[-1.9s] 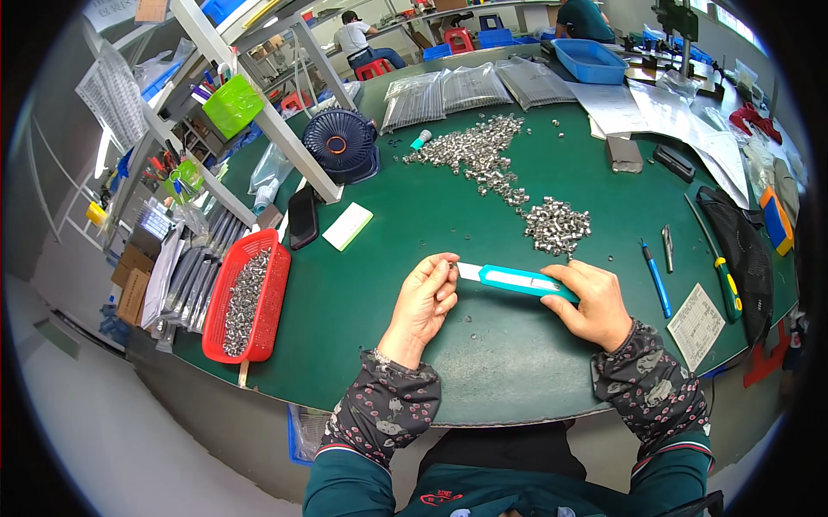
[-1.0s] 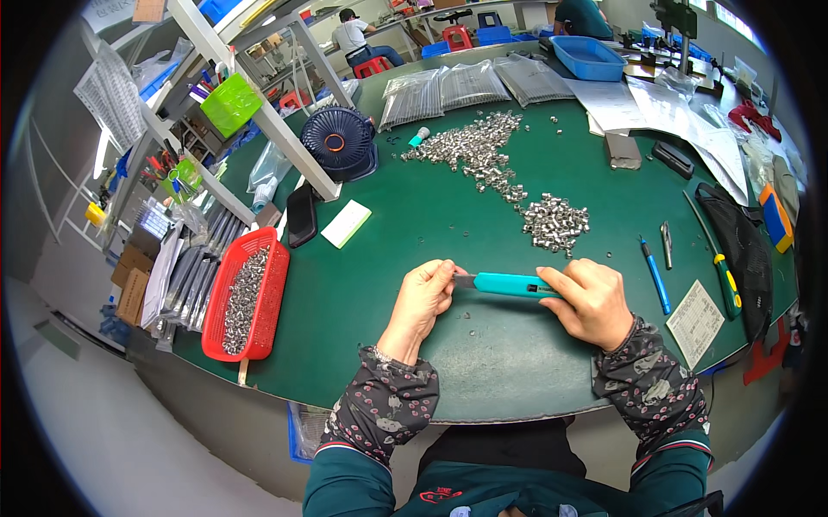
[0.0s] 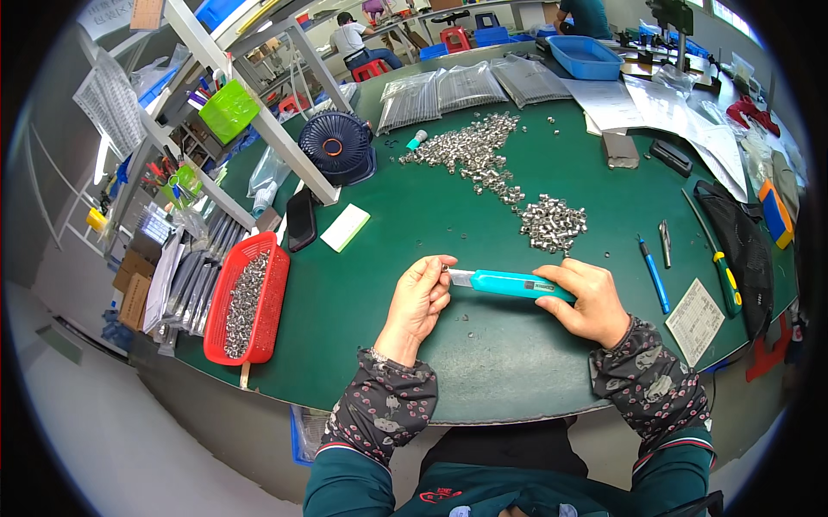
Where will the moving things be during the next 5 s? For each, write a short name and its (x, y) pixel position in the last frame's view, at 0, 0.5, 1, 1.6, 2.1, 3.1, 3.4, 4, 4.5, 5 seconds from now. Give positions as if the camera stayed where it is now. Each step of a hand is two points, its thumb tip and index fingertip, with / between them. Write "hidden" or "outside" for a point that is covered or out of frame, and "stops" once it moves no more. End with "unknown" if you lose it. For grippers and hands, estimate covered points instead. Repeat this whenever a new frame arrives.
teal utility knife: (512, 284) (505, 287) (583, 196) (568, 209) (526, 267) (519, 280) (518, 285) (520, 271) (518, 278) (518, 278)
small metal part: hidden hidden hidden hidden (444, 265) (454, 267) (456, 277) (447, 268) stops
left hand: (434, 259)/(450, 262) (435, 258)/(448, 279) (529, 260)/(525, 261) (542, 252)/(535, 255) (438, 263)/(445, 258) (443, 259)/(452, 262) (448, 261)/(456, 273) (436, 256)/(452, 271) (437, 259)/(448, 258) (444, 260)/(448, 256)
right hand: (542, 302)/(543, 276) (548, 302)/(543, 278) (595, 232)/(606, 209) (582, 241)/(595, 213) (550, 289)/(551, 263) (544, 298)/(544, 275) (544, 301)/(545, 278) (552, 292)/(553, 263) (546, 295)/(548, 271) (544, 295)/(544, 276)

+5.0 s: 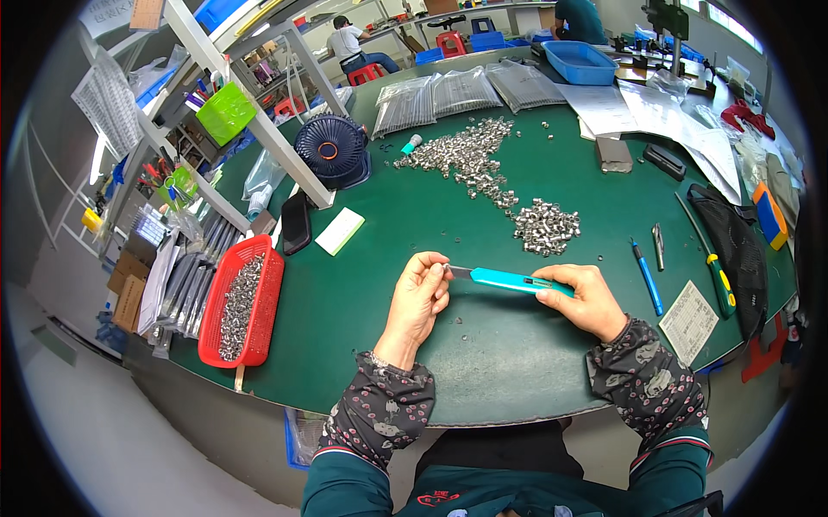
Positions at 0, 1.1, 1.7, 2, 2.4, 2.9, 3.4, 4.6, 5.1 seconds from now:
teal utility knife: (512, 282) (526, 259) (514, 276) (509, 288) (511, 286) (512, 285) hidden (512, 283) (512, 282)
left hand: (438, 263)/(443, 260) (433, 263)/(446, 262) (436, 264)/(440, 262) (436, 265)/(441, 264) (436, 264)/(446, 269) (439, 264)/(447, 274) (437, 262)/(446, 277) (443, 266)/(447, 284) (439, 267)/(442, 260)
right hand: (538, 298)/(538, 280) (554, 282)/(554, 256) (542, 296)/(543, 270) (536, 305)/(535, 282) (538, 303)/(536, 283) (540, 300)/(540, 276) unknown

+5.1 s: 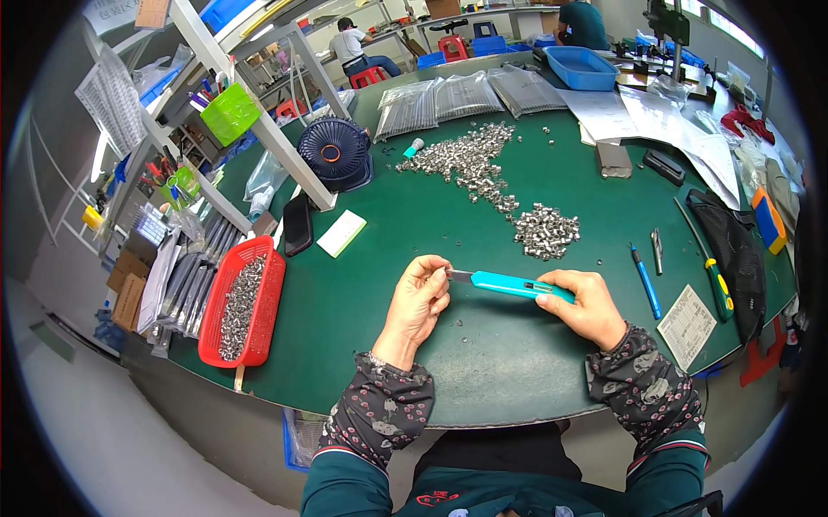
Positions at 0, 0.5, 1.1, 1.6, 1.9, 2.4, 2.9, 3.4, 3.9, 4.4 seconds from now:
teal utility knife: (512, 286) (514, 284) (528, 253) (552, 221) (545, 226) (538, 233) (524, 279) (508, 291) stops
small metal part: (449, 270) (451, 276) (433, 266) hidden hidden hidden hidden hidden hidden hidden
small metal part: hidden hidden hidden hidden hidden (479, 247) (433, 263) (443, 268) (447, 273) (446, 275)
left hand: (441, 270)/(443, 263) (443, 271)/(448, 267) (424, 263)/(432, 267) (500, 245)/(499, 243) (505, 244)/(499, 234) (477, 246)/(473, 246) (423, 264)/(432, 258) (431, 264)/(439, 262) (438, 266)/(447, 271) (435, 262)/(445, 274)
right hand: (540, 303)/(541, 286) (542, 300)/(546, 281) (558, 282)/(561, 261) (575, 254)/(586, 234) (568, 259)/(581, 235) (565, 260)/(574, 239) (554, 289)/(556, 268) (533, 308)/(533, 291) (534, 308)/(533, 294) (534, 306)/(539, 285)

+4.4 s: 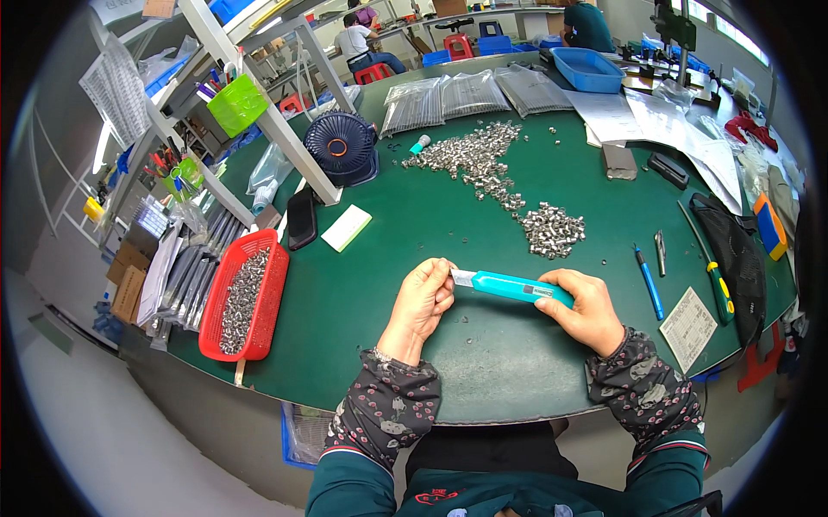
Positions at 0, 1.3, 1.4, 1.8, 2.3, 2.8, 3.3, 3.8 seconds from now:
teal utility knife: (512, 288) (515, 283) (514, 283) (523, 269) (520, 274) (515, 287) (521, 271) (516, 280)
right hand: (539, 304)/(544, 284) (541, 304)/(541, 283) (541, 305)/(540, 283) (548, 295)/(552, 268) (545, 299)/(548, 274) (541, 308)/(540, 286) (550, 295)/(554, 267) (543, 302)/(545, 277)

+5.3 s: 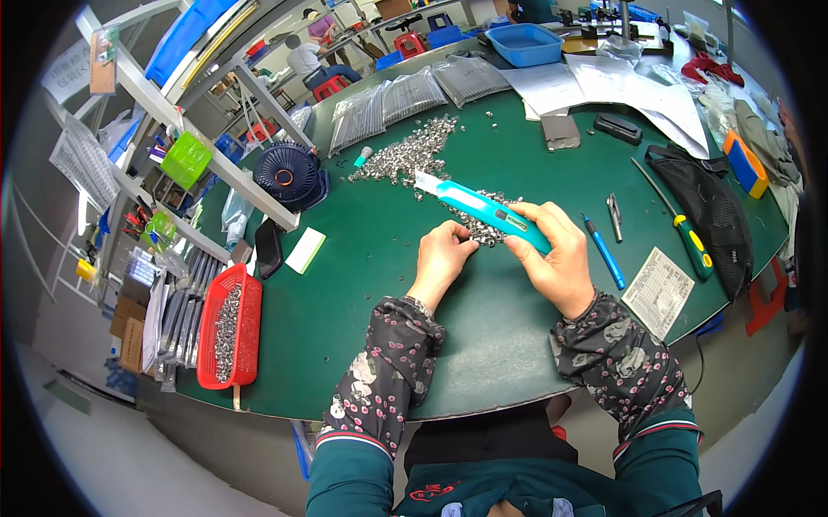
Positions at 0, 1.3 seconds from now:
teal utility knife: (483, 209) (457, 276)
left hand: (471, 245)/(461, 238) (388, 272)/(396, 271)
right hand: (510, 238)/(517, 210) (489, 291)/(485, 269)

